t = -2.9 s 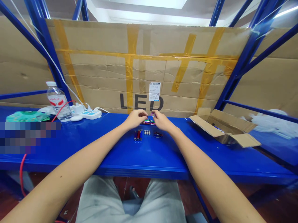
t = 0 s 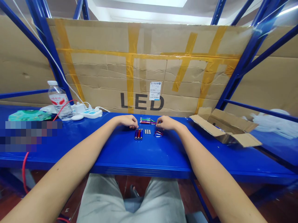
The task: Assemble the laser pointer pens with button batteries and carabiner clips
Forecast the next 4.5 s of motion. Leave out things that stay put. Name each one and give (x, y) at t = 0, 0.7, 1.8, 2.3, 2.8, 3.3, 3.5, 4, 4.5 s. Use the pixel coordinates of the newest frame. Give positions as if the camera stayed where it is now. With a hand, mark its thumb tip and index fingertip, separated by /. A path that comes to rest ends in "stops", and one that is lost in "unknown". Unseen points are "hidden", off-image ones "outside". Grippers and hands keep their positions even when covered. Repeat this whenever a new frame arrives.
left hand: (137, 128)/(136, 129) (146, 124)/(147, 124) (145, 125)/(146, 125) (145, 125)/(147, 125) (147, 119)/(147, 120) (146, 120)/(147, 120) (145, 120)/(147, 121) (147, 121)/(146, 121) (148, 120)/(147, 119)
right hand: (157, 126)/(157, 127) (153, 124)/(150, 124) (153, 126)/(149, 126) (153, 126)/(151, 126) (154, 120)/(152, 122) (152, 119)/(150, 117) (151, 121)/(148, 120) (151, 122)/(149, 123) (149, 120)/(150, 123)

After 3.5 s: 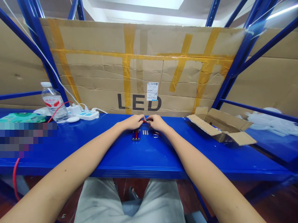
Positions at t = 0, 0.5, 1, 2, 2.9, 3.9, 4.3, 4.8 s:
red carabiner clip: (150, 121) (150, 121) (149, 121) (149, 118) (150, 115) (152, 121) (152, 122) (158, 123)
right hand: (149, 122)/(146, 120) (149, 123)/(147, 124) (146, 121)/(148, 124) (149, 117)/(145, 119) (150, 114)/(146, 115) (154, 123)/(149, 122) (155, 122)/(149, 122) (158, 125)/(155, 126)

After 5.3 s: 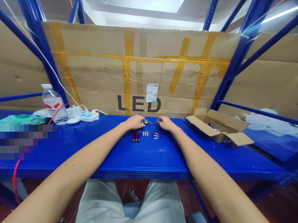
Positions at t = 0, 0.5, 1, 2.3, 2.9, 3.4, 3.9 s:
right hand: (160, 122)/(157, 123) (156, 124)/(155, 124) (154, 125)/(152, 125) (151, 123)/(148, 124) (150, 125)/(147, 125) (149, 126)/(146, 127) (153, 122)/(151, 122)

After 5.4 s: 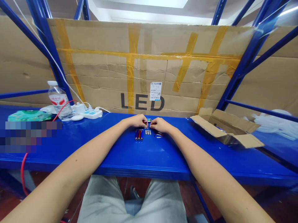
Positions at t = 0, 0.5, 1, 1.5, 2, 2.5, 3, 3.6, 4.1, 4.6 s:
red laser pointer pen: (145, 123) (145, 122) (145, 123) (145, 123) (144, 122) (143, 120) (134, 121) (131, 131) (134, 135) (133, 135)
left hand: (146, 128)/(145, 127) (147, 128)/(145, 127) (148, 129)/(143, 127) (148, 129)/(145, 128) (147, 128)/(144, 127) (147, 124)/(143, 124) (134, 125)/(133, 126) (133, 130)/(133, 128) (133, 132)/(136, 129) (133, 133)/(139, 127)

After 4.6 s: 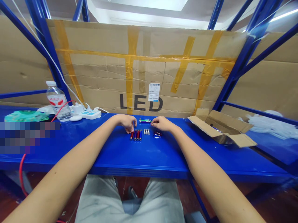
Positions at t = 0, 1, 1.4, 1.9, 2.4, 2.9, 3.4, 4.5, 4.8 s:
left hand: (132, 133)/(138, 128) (132, 132)/(138, 128) (133, 132)/(138, 128) (149, 122)/(149, 119) (151, 123)/(151, 120) (146, 118)/(148, 116) (148, 118)/(149, 118) (149, 120)/(151, 119) (148, 121)/(151, 120)
right hand: (152, 125)/(151, 127) (152, 125)/(151, 126) (152, 125)/(151, 127) (148, 117)/(149, 117) (148, 115)/(152, 118) (148, 120)/(144, 118) (147, 119)/(145, 119) (149, 119)/(149, 117) (148, 120)/(149, 118)

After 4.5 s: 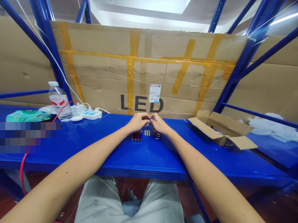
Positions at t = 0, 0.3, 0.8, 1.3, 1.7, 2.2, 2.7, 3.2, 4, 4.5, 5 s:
red carabiner clip: (152, 118) (152, 118) (152, 119) (163, 129) (162, 131) (160, 132) stops
left hand: (149, 121)/(152, 121) (148, 122)/(151, 121) (148, 121)/(149, 119) (135, 124)/(135, 123) (133, 127)/(133, 128) (133, 128)/(132, 129) (134, 129)/(131, 129) (135, 131)/(131, 129) (145, 121)/(146, 121) (145, 126)/(146, 125) (146, 124)/(146, 124)
right hand: (150, 120)/(150, 118) (148, 121)/(150, 119) (152, 120)/(151, 116) (163, 131)/(164, 131) (162, 131)/(162, 131) (163, 132)/(161, 132) (162, 129)/(160, 129) (161, 129)/(159, 130) (157, 125)/(152, 124) (154, 126)/(149, 126) (151, 125)/(149, 123)

